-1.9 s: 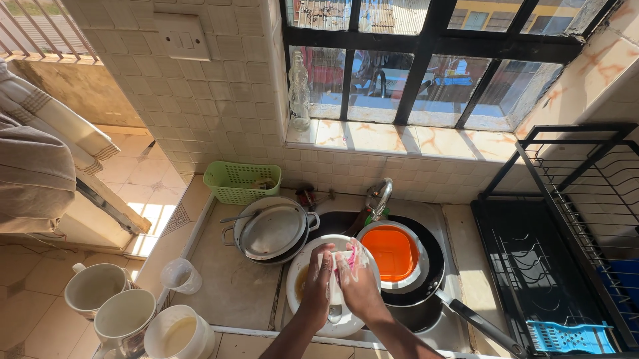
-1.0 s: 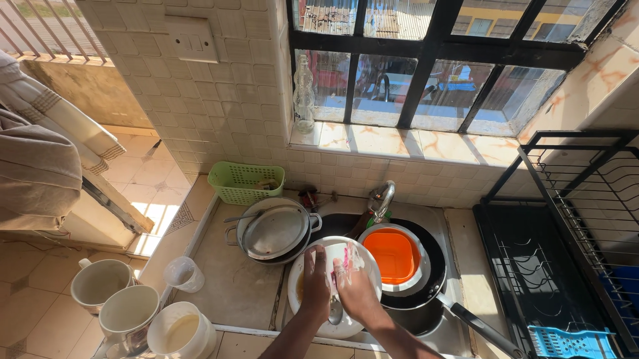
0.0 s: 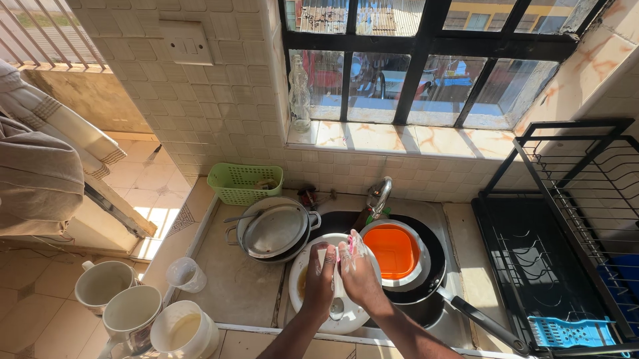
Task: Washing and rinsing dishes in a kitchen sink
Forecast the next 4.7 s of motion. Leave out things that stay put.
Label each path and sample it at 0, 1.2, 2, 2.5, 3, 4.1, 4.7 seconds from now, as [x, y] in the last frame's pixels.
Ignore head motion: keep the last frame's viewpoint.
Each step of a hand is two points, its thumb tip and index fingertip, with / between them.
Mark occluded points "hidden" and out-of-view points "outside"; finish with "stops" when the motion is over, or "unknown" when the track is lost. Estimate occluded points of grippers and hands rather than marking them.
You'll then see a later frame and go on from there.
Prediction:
white mug: [336, 269] [346, 276] [332, 261] [336, 266] [332, 251] [346, 269] [347, 266]
pink scrubbing cloth: [352, 245] [357, 248] [337, 266] [341, 246] [333, 254] [367, 241] [362, 258]
left hand: [328, 250]/[332, 249] [331, 253]/[343, 239] [321, 241]/[343, 245] [333, 243]/[332, 227] [327, 241]/[325, 229] [339, 246]/[342, 248] [336, 244]/[340, 246]
right hand: [343, 245]/[352, 232] [357, 243]/[355, 229] [336, 270]/[331, 261] [340, 250]/[338, 218] [329, 266]/[341, 233] [359, 241]/[366, 228] [360, 255]/[364, 245]

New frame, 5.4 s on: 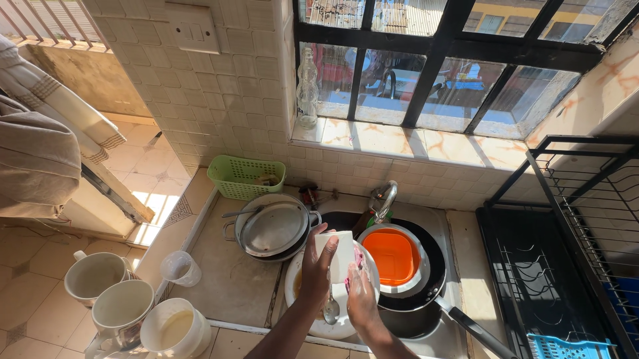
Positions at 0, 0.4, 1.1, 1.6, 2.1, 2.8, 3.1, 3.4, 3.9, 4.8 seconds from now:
white mug: [338, 255] [346, 268] [342, 261] [339, 259] [347, 256] [341, 252] [339, 256] [334, 250] [343, 248] [335, 255]
pink scrubbing cloth: [357, 263] [366, 261] [359, 253] [356, 255] [367, 250] [360, 242] [353, 246] [339, 269] [361, 251] [376, 254]
left hand: [333, 241]/[327, 227] [349, 254]/[349, 246] [332, 244]/[335, 234] [328, 238]/[342, 246] [343, 233]/[336, 244] [350, 247]/[343, 236] [343, 247]/[333, 232] [323, 235]/[326, 231] [338, 245]/[330, 224] [317, 239]/[333, 246]
right hand: [357, 269]/[353, 263] [367, 254]/[353, 247] [348, 257]/[338, 257] [342, 257]/[364, 233] [350, 248]/[355, 238] [361, 248]/[359, 224] [352, 245]/[344, 220] [332, 272]/[338, 239] [352, 247]/[361, 227] [378, 250]/[374, 250]

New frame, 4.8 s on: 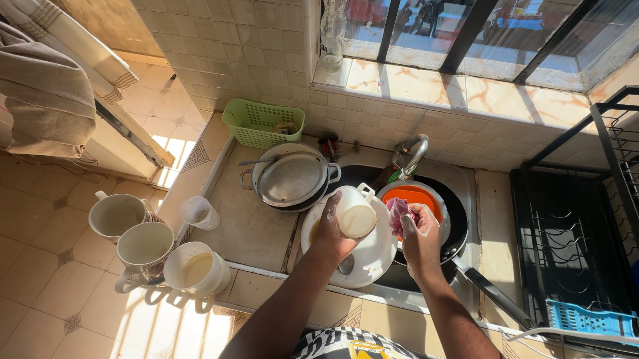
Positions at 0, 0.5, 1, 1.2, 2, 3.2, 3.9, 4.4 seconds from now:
white mug: [354, 211] [360, 216] [364, 215] [364, 215] [361, 209] [355, 219] [356, 212] [372, 225]
pink scrubbing cloth: [399, 213] [375, 224] [364, 227] [368, 236] [403, 202] [350, 227] [361, 218] [386, 198]
left hand: [337, 194]/[353, 202] [350, 195]/[364, 202] [358, 194]/[366, 203] [358, 198]/[361, 206] [364, 201]/[342, 187] [347, 197]/[351, 199] [364, 199]/[358, 186] [359, 201]/[369, 191]
right hand: [402, 209]/[398, 209] [371, 227]/[367, 214] [363, 233]/[359, 221] [371, 244]/[365, 235] [409, 210]/[403, 192] [343, 246]/[358, 216] [352, 227]/[367, 198] [396, 193]/[385, 176]

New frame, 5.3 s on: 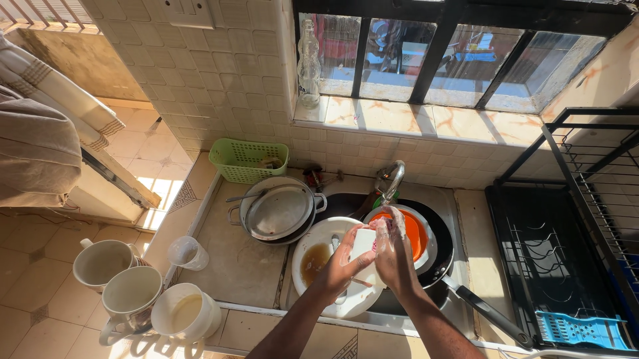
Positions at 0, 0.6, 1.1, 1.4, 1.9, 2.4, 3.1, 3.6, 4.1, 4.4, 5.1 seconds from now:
white mug: [364, 253] [362, 258] [351, 258] [360, 262] [348, 260] [352, 255] [353, 249] [357, 251] [360, 250] [363, 246] [355, 256]
pink scrubbing cloth: [382, 227] [382, 243] [366, 279] hidden hidden hidden hidden [365, 268] hidden hidden hidden
left hand: [372, 254]/[370, 228] [362, 250]/[360, 227] [345, 231]/[352, 242] [351, 238]/[354, 243] [340, 233]/[345, 232] [334, 238]/[342, 232] [333, 231]/[345, 223] [350, 235]/[354, 224] [346, 233]/[355, 225] [345, 224]/[360, 247] [341, 239]/[347, 233]
right hand: [382, 225]/[382, 212] [361, 245]/[370, 240] [359, 285]/[355, 273] [348, 273]/[341, 263] [346, 296]/[350, 294] [343, 266]/[341, 252] [342, 268]/[340, 261] [350, 275]/[348, 258] [352, 261]/[345, 258] [353, 264]/[357, 253] [349, 258]/[352, 243]

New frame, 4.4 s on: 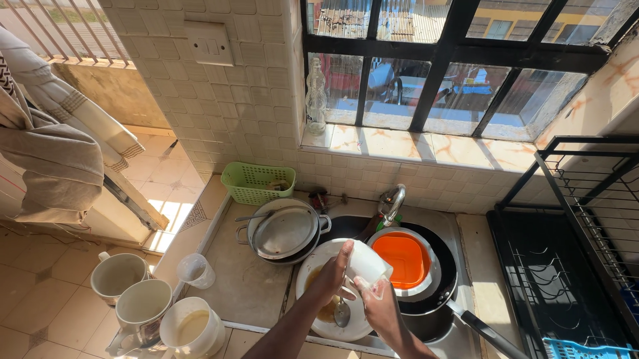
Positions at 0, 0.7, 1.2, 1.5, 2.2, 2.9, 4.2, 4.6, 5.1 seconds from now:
white mug: [366, 264] [358, 274] [360, 268] [357, 267] [353, 273] [363, 273] [357, 270] [363, 273] [366, 278]
left hand: [348, 242]/[363, 265] [344, 257]/[351, 251] [347, 248]/[351, 247] [347, 242]/[360, 246] [350, 248]/[351, 248] [354, 244]/[360, 267] [355, 252]/[352, 252] [362, 259]/[356, 254] [367, 264]/[364, 258]
right hand: [357, 283]/[360, 272] [353, 275]/[355, 261] [349, 282]/[355, 272] [358, 290]/[354, 276] [348, 295]/[345, 285] [352, 294]/[354, 285] [359, 292]/[350, 263] [378, 281]/[355, 273] [380, 271]/[357, 265]

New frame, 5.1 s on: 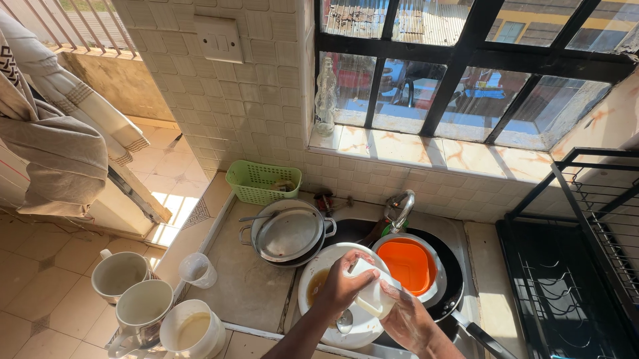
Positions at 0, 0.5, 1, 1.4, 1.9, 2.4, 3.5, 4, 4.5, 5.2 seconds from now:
white mug: [372, 287] [372, 289] [374, 283] [374, 286] [343, 262] [348, 269] [359, 285] [354, 285] [357, 293] [354, 283]
pink scrubbing cloth: hidden hidden hidden hidden [385, 264] [386, 268] [380, 284] [367, 301] hidden hidden
left hand: [374, 273]/[370, 267] [374, 275]/[371, 267] [376, 271]/[370, 262] [373, 274]/[371, 265] [324, 246]/[331, 241] [326, 244]/[344, 238] [362, 292]/[347, 255] [360, 311]/[347, 257] [354, 266]/[364, 275] [351, 253]/[357, 256]
right hand: [387, 282]/[362, 273] [385, 283]/[364, 273] [383, 280]/[362, 268] [381, 286]/[364, 272] [390, 269]/[390, 257] [385, 270]/[396, 269] [363, 308]/[363, 293] [360, 309]/[359, 296] [366, 324]/[361, 312] [346, 309]/[342, 294]

